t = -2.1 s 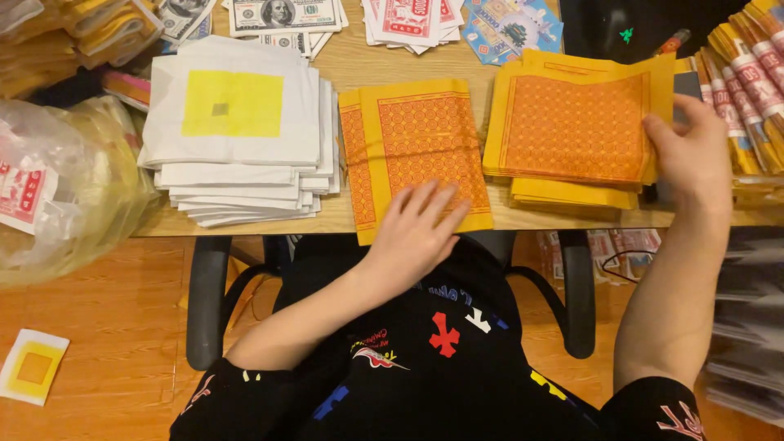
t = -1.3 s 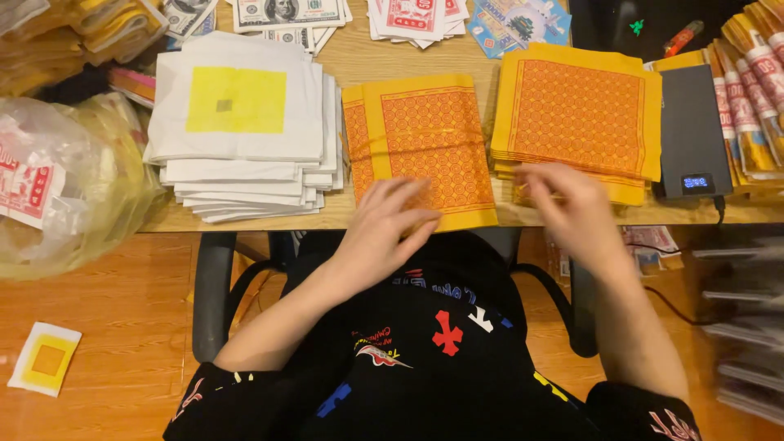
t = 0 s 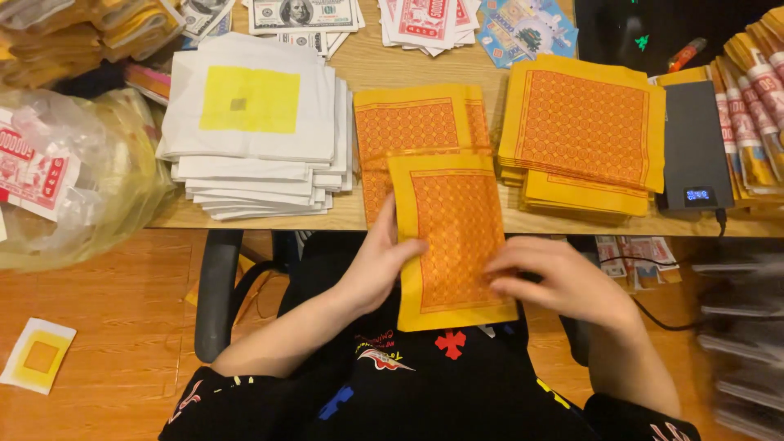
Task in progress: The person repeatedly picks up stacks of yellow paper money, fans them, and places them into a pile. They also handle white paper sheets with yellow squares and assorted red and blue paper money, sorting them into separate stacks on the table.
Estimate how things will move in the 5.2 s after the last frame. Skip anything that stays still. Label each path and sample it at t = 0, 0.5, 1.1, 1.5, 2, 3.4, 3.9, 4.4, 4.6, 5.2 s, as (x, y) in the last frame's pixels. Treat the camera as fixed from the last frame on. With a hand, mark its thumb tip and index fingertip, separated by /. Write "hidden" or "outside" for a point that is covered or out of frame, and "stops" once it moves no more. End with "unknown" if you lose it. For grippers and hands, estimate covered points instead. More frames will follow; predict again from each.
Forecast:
stack of yellow and orange paper money: (451, 239) (469, 202) (487, 136) (492, 113) (481, 157) (485, 162) (482, 162) (477, 160) (478, 161) (425, 153)
left hand: (427, 245)/(407, 182) (416, 210)/(387, 135) (479, 208)/(469, 150) (474, 199)/(484, 160) (485, 184)/(471, 132) (476, 177)/(474, 135) (471, 171)/(468, 134) (495, 187)/(466, 122) (491, 185)/(467, 124) (422, 146)/(415, 115)
right hand: (489, 284)/(482, 277) (514, 220)/(523, 169) (455, 223)/(480, 158) (431, 212)/(499, 146) (478, 207)/(522, 132) (492, 208)/(520, 136) (489, 209)/(518, 134) (481, 208)/(513, 135) (476, 208)/(510, 132) (579, 162)/(605, 92)

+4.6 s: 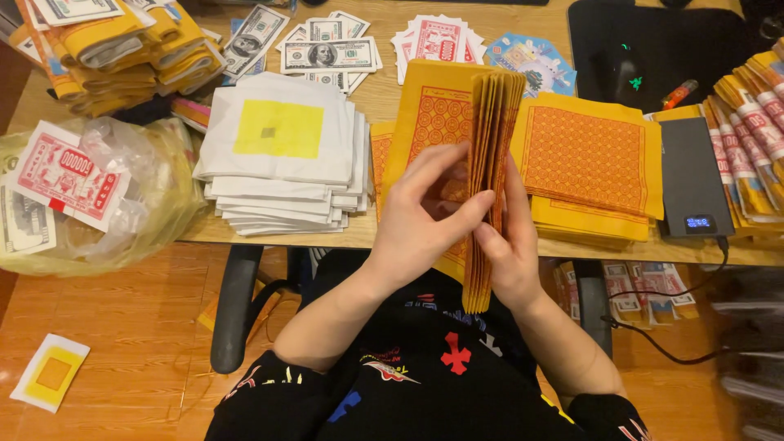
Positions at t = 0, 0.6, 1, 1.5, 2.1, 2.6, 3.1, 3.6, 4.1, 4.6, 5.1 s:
stack of yellow and orange paper money: (480, 178) (442, 166) (349, 170) (477, 178) (602, 158) (612, 158) stops
stack of yellow and orange paper money: hidden (531, 157) (603, 161) (609, 222) stops
stack of yellow and orange paper money: (380, 149) (380, 149) (380, 149) (380, 149) (380, 149) (380, 149) (447, 168) (475, 213) (451, 202) (480, 189) (477, 201)
left hand: (492, 198)/(471, 146) (431, 166)/(424, 139) (314, 156)/(319, 153) (491, 224)/(522, 220) (440, 261)/(449, 225) (430, 253)/(434, 226) (422, 230)/(431, 224) (436, 281)/(447, 236) (413, 212)/(427, 204) (454, 216)/(457, 167) (475, 226)/(457, 159)
right hand: (480, 222)/(510, 154) (575, 183)/(595, 122) (655, 166)/(657, 130) (571, 212)/(547, 173) (666, 172)/(670, 156) (579, 188)/(565, 178) (506, 231)/(493, 205) (490, 246)/(491, 224) (480, 216)/(496, 158) (462, 226)/(462, 197) (468, 206)/(468, 175)

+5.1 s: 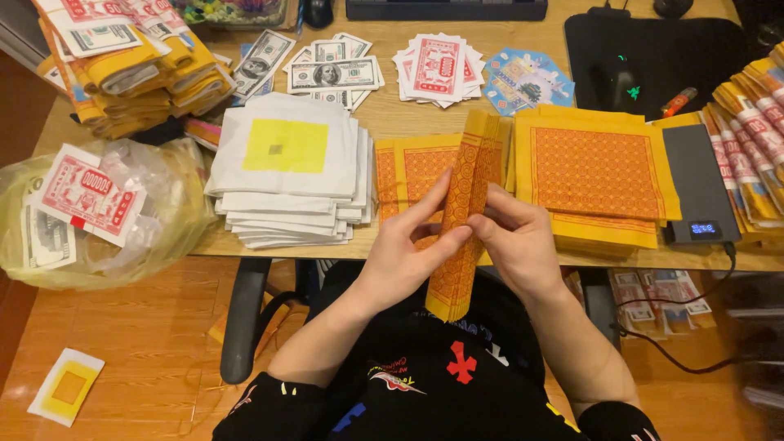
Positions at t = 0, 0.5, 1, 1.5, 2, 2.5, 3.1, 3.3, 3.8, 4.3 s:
stack of yellow and orange paper money: (466, 211) (468, 211) (467, 210) (468, 213) (443, 201) (391, 182) (538, 181) (623, 156) (599, 161) (599, 161)
stack of yellow and orange paper money: hidden hidden hidden hidden (517, 190) (602, 168) (597, 219) stops
stack of yellow and orange paper money: (423, 169) (423, 169) (423, 169) (423, 169) (423, 169) (423, 169) (423, 169) (423, 169) (423, 169) (463, 181)
left hand: (470, 235)/(451, 171) (471, 240)/(454, 172) (465, 241)/(450, 174) (461, 242)/(448, 175) (425, 199)/(424, 162) (368, 180)/(370, 152) (491, 262)/(526, 233) (459, 270)/(469, 230) (450, 261)/(455, 242) (442, 236)/(451, 225)
right hand: (463, 215)/(462, 186) (457, 218)/(461, 183) (455, 218)/(462, 179) (457, 221)/(464, 182) (529, 189)/(551, 161) (648, 155)/(655, 139) (590, 181)/(587, 162) (689, 162)/(693, 146) (686, 159)/(718, 138) (525, 245)/(517, 193)

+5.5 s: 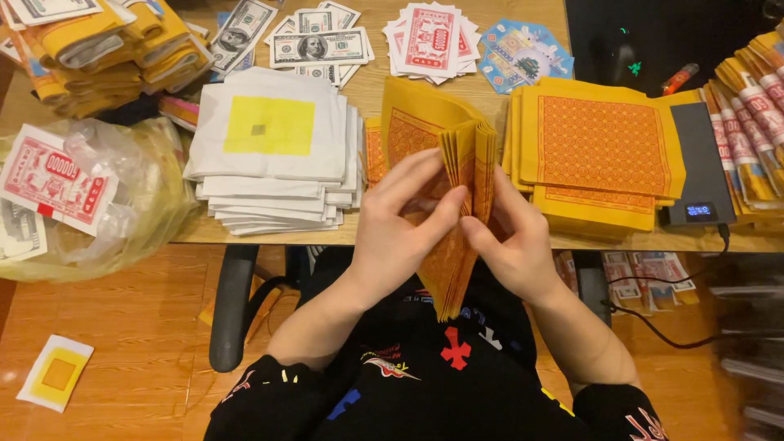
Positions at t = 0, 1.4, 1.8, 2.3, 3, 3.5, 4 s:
stack of yellow and orange paper money: (456, 196) (441, 183) (401, 178) (355, 193) (508, 183) (613, 148) (606, 142)
stack of yellow and orange paper money: hidden hidden (566, 171) (631, 157) (609, 206) stops
stack of yellow and orange paper money: (374, 149) (374, 149) (374, 149) (374, 149) (374, 149) (374, 149) (423, 160)
left hand: (463, 195)/(448, 154) (454, 188)/(447, 161) (369, 167)/(369, 142) (322, 155)/(322, 158) (548, 245)/(576, 236) (432, 255)/(447, 224) (429, 220)/(436, 207)
right hand: (459, 215)/(482, 155) (461, 221)/(476, 172) (614, 143)/(652, 102) (666, 126)/(671, 110) (573, 174)/(576, 166) (676, 140)/(681, 119) (687, 137)/(682, 119)

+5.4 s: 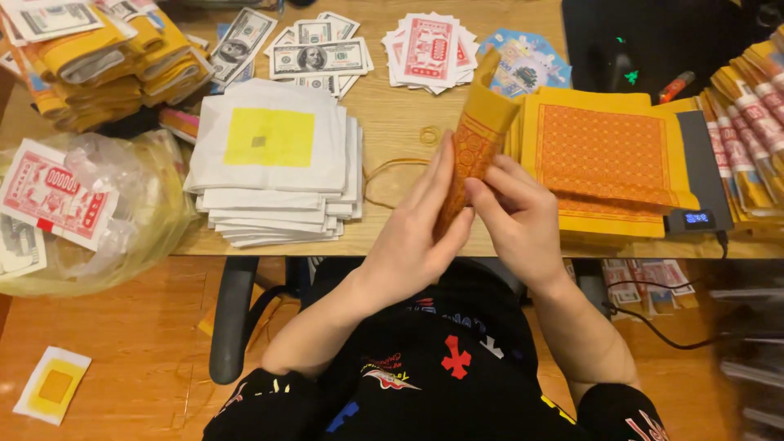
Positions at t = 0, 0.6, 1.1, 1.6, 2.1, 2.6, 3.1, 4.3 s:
stack of yellow and orange paper money: (475, 145) (473, 185) (467, 187) stops
left hand: (464, 214)/(451, 140) (469, 206)/(454, 141) (469, 212)/(451, 145) (467, 213)/(451, 145) (458, 204)/(451, 146) (456, 202)/(451, 146) (456, 205)/(453, 148) (467, 196)/(470, 160)
right hand: (470, 185)/(479, 206) (469, 169)/(475, 153) (471, 167)/(477, 147) (470, 167)/(477, 146) (468, 172)/(476, 151) (471, 171)/(475, 155) (473, 171)/(475, 158) (486, 180)/(502, 152)

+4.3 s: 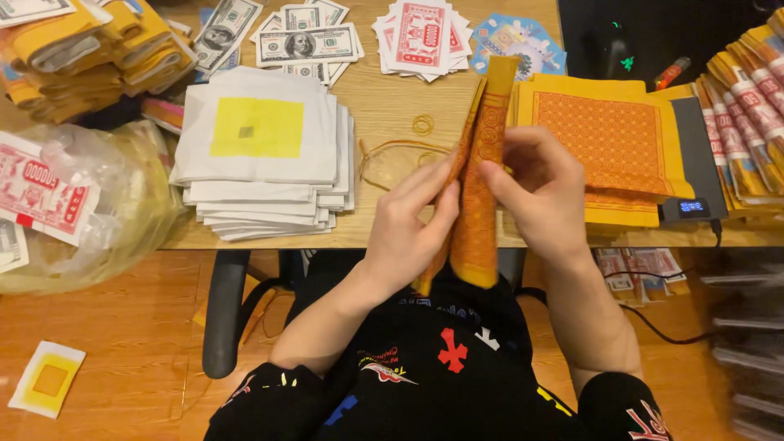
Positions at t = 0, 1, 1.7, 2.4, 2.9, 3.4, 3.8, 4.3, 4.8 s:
stack of yellow and orange paper money: (456, 178) (554, 128) (617, 152) (592, 142) (587, 136) (586, 127) (537, 115) (480, 134) (480, 140)
stack of yellow and orange paper money: (486, 172) (552, 209) stops
stack of white sheets with yellow squares: (257, 127) (257, 127) (257, 127) (257, 127) (254, 128) (258, 121) (417, 70) (460, 135) (445, 135)
left hand: (459, 185)/(462, 147) (551, 205)/(584, 190) (316, 156)/(314, 129) (269, 185)/(267, 155) (259, 173)/(271, 137) (272, 161)/(290, 119) (410, 128)/(390, 53) (493, 175)/(471, 103) (471, 164)/(468, 107)
right hand: (479, 167)/(496, 138) (674, 126)/(614, 110) (694, 144)/(700, 125) unknown

